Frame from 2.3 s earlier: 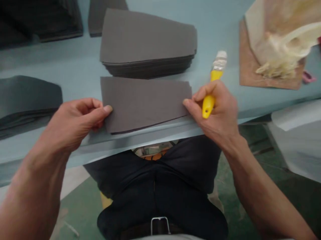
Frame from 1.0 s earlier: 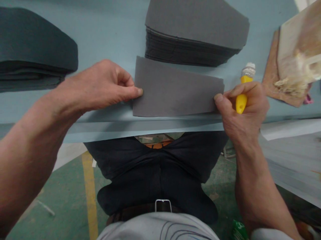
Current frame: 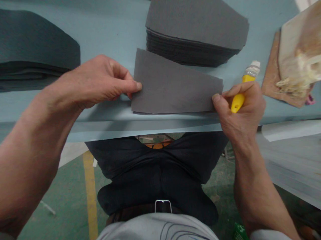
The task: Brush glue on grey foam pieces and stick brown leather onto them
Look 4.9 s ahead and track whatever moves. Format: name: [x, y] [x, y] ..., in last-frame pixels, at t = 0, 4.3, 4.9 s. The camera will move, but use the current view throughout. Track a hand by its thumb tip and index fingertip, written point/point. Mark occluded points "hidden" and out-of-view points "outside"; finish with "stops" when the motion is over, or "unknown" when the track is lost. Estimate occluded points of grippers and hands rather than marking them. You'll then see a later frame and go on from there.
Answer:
yellow-handled glue brush: [246, 85] [240, 75] [230, 85]
grey-brown tapered sheet: [176, 87] [169, 91] [171, 92]
left hand: [141, 88]/[129, 93] [135, 93]/[124, 95] [137, 92]/[146, 78]
right hand: [213, 97]/[227, 97] [209, 99]/[209, 98] [212, 97]/[204, 101]

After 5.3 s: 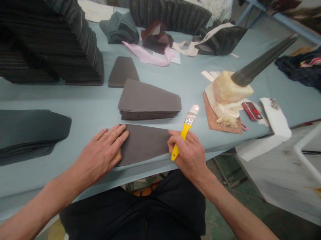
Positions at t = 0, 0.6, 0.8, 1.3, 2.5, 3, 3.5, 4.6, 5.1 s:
yellow-handled glue brush: [185, 131] [160, 136] [171, 136] [173, 135] [174, 137] [178, 135] [172, 152] [148, 143] [152, 148]
grey-brown tapered sheet: [144, 143] [140, 143] [140, 143] [145, 140] [135, 142] stops
dark tapered leather piece: [29, 127] [29, 127] [29, 127] [29, 127] [2, 132] [45, 139] [85, 144] [110, 156] [107, 155]
left hand: [117, 147]/[128, 134] [116, 147]/[127, 134] [117, 146]/[127, 134] [129, 146]/[135, 133] [31, 141]/[17, 134] unknown
right hand: [173, 140]/[170, 145] [148, 146]/[146, 145] [158, 145]/[156, 144] [161, 144]/[159, 143] [156, 151]/[161, 146] [157, 149]/[161, 144] [150, 159]/[156, 162] [128, 150]/[129, 157] [135, 156]/[135, 163]

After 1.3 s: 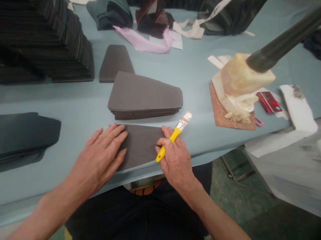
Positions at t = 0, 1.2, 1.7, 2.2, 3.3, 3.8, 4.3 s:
yellow-handled glue brush: [174, 136] [175, 139] [179, 137] [171, 162] [141, 151] [148, 156] [198, 136]
grey-brown tapered sheet: [141, 145] [129, 147] [129, 147] [129, 147] [129, 147] [129, 147] hidden
dark tapered leather piece: [24, 132] outside [35, 145] [76, 150] [106, 160] [102, 160] [138, 143]
left hand: [124, 151]/[130, 135] [16, 150]/[3, 142] unknown
right hand: [160, 146]/[158, 145] [154, 155]/[160, 148] [156, 152]/[160, 146] [145, 169]/[152, 173] [120, 158]/[120, 168] [128, 165]/[128, 174] [172, 142]/[180, 145]

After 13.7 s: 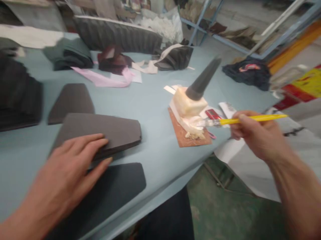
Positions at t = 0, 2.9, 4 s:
yellow-handled glue brush: [236, 121] [229, 116] [77, 88]
right hand: [230, 115]/[228, 122] [221, 110]/[222, 115] [54, 67]/[74, 85]

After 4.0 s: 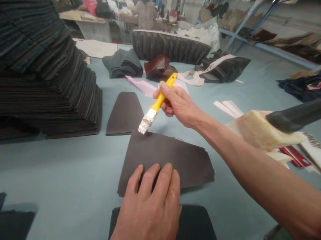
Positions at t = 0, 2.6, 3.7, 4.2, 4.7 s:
yellow-handled glue brush: [159, 103] [163, 100] [196, 107] [219, 112] [243, 115]
right hand: [148, 81]/[154, 99] [149, 78]/[156, 103] [184, 88]/[188, 110] [215, 93]/[207, 116] [234, 101]/[228, 119]

